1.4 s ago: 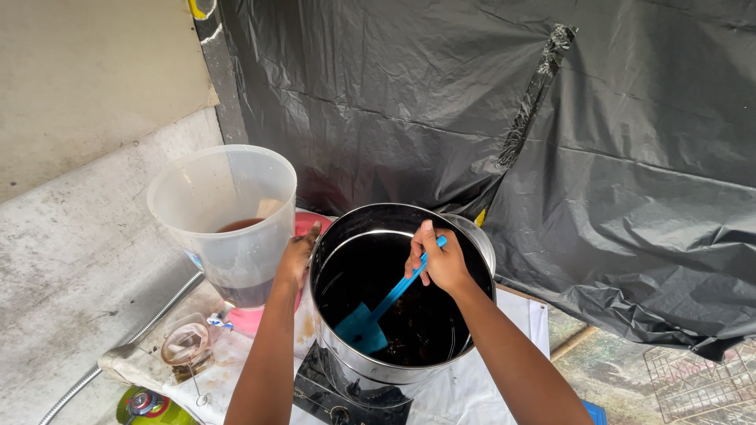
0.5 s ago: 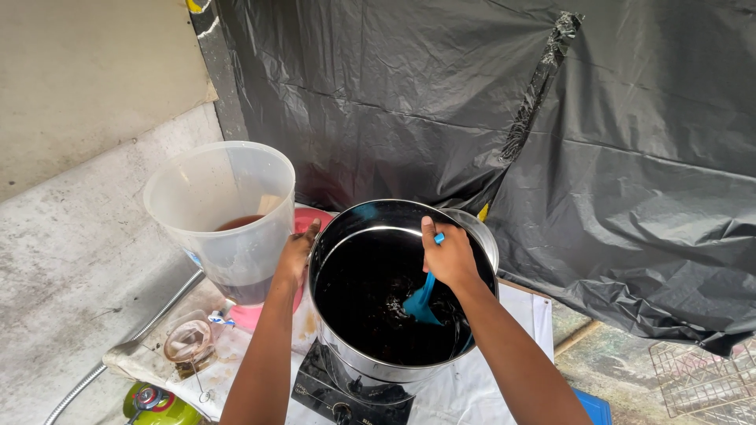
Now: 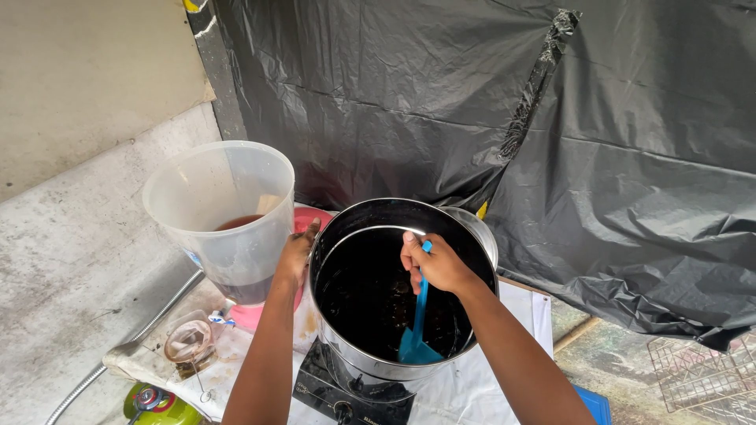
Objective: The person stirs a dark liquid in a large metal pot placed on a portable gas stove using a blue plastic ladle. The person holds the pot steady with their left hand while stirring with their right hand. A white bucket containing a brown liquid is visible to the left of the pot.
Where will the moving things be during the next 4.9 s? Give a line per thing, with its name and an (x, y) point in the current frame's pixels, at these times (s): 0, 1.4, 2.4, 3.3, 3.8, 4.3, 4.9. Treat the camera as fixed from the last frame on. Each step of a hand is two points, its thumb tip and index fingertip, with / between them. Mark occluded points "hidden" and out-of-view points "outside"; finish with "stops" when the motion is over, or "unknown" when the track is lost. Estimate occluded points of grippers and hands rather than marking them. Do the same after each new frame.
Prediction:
blue plastic ladle: (419, 319) (405, 271) (424, 312) (393, 284) (421, 297) (420, 315) (390, 310)
right hand: (408, 232)/(408, 272) (433, 210)/(422, 249) (407, 229)/(419, 274) (425, 216)/(421, 255) (421, 220)/(425, 259) (409, 224)/(409, 265) (418, 217)/(406, 264)

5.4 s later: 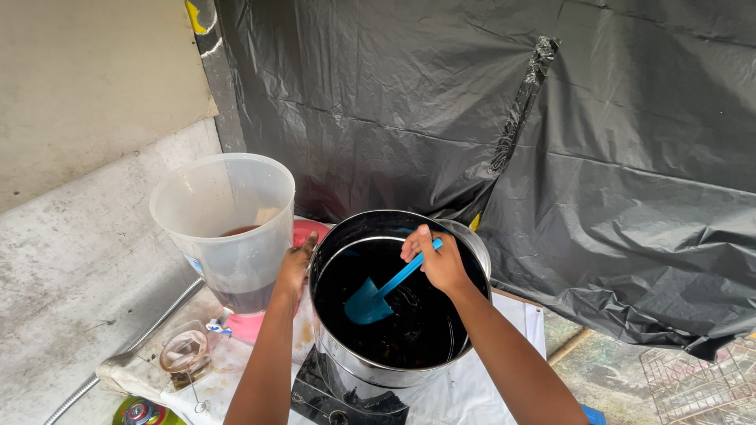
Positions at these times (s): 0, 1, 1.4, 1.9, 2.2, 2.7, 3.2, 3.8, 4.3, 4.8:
blue plastic ladle: (387, 287) (419, 307) (409, 314) (376, 301) (382, 288) (415, 299) (418, 322) (390, 316) (382, 293) (408, 291)
right hand: (423, 222)/(405, 256) (409, 235)/(402, 266) (412, 231)/(398, 263) (412, 227)/(395, 257) (412, 231)/(398, 258) (413, 234)/(410, 266) (399, 245)/(398, 281) (413, 226)/(397, 270) (409, 233)/(400, 257) (406, 239)/(404, 264)

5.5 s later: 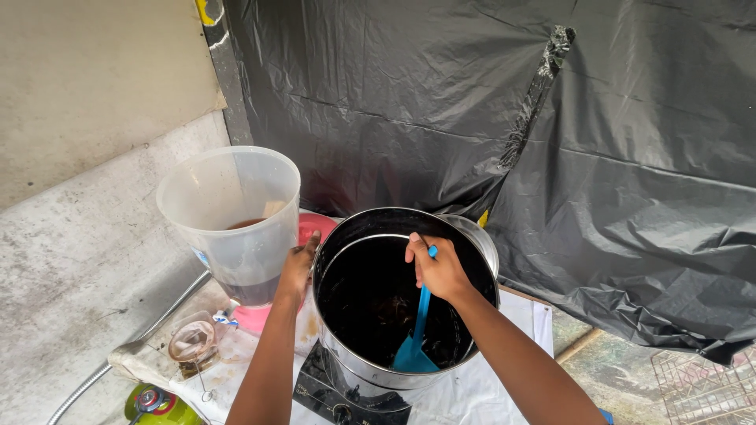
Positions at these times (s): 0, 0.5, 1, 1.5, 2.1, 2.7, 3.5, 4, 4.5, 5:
blue plastic ladle: (421, 323) (384, 311) (392, 284) (420, 296) (410, 321) (375, 298) (413, 291) (416, 314) (389, 319) (373, 306)
right hand: (416, 235)/(407, 265) (426, 223)/(405, 256) (416, 228)/(408, 253) (414, 236)/(417, 266) (416, 230)/(408, 269) (410, 229)/(400, 256) (416, 235)/(415, 263) (422, 228)/(413, 264) (402, 243)/(394, 280) (395, 248)/(391, 268)

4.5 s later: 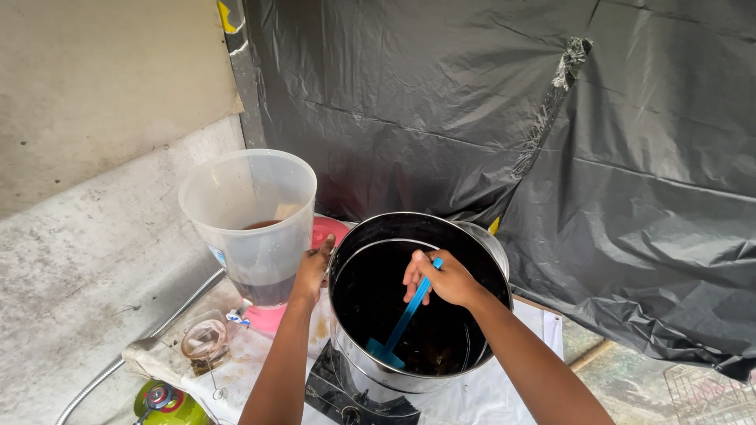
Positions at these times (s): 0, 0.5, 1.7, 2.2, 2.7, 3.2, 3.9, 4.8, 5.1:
blue plastic ladle: (400, 325) (384, 311) (431, 303) (427, 325) (405, 318) (395, 290) (428, 295) (412, 325) (390, 315)
right hand: (414, 249)/(405, 285) (407, 253)/(403, 273) (425, 237)/(432, 277) (418, 241)/(427, 288) (433, 231)/(418, 281) (419, 238)/(415, 269) (429, 240)/(430, 273) (422, 238)/(420, 282) (428, 232)/(419, 270)

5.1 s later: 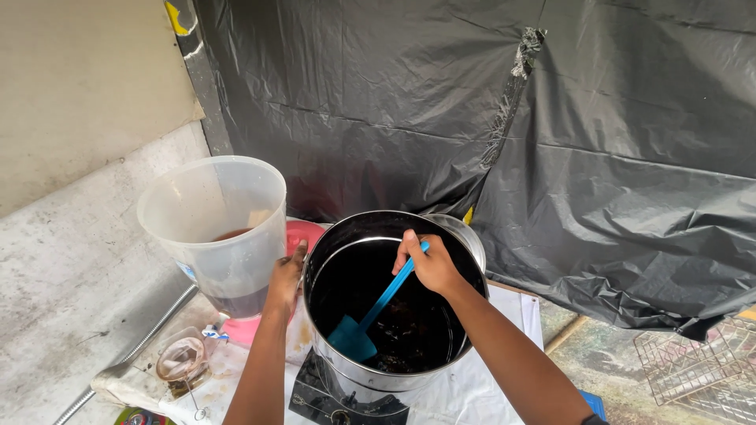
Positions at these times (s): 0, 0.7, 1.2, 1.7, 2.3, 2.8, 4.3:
blue plastic ladle: (372, 314) (400, 283) (417, 305) (407, 324) (369, 315) (376, 290) (400, 319)
right hand: (404, 228)/(398, 267) (420, 225)/(411, 256) (408, 235)/(412, 268) (392, 245)/(398, 283) (397, 232)/(391, 270) (405, 231)/(404, 261) (398, 239)/(400, 273)

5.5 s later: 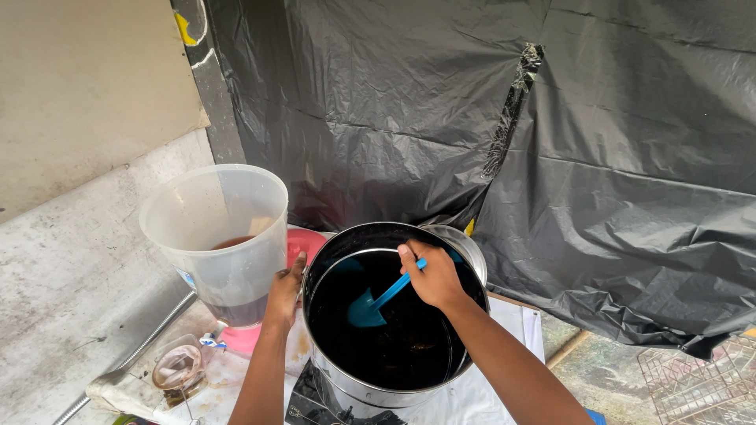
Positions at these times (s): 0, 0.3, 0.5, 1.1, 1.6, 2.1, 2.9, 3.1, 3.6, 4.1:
blue plastic ladle: (382, 300) (399, 296) (407, 299) (417, 331) (401, 337) (370, 324) (401, 296) (407, 303) (417, 327) (398, 338)
right hand: (402, 246)/(407, 269) (411, 241)/(405, 260) (409, 246)/(405, 259) (401, 255)/(392, 277) (401, 251)/(384, 279) (410, 242)/(388, 265) (414, 242)/(408, 266) (410, 246)/(410, 271) (403, 256)/(408, 281) (416, 238)/(403, 273)

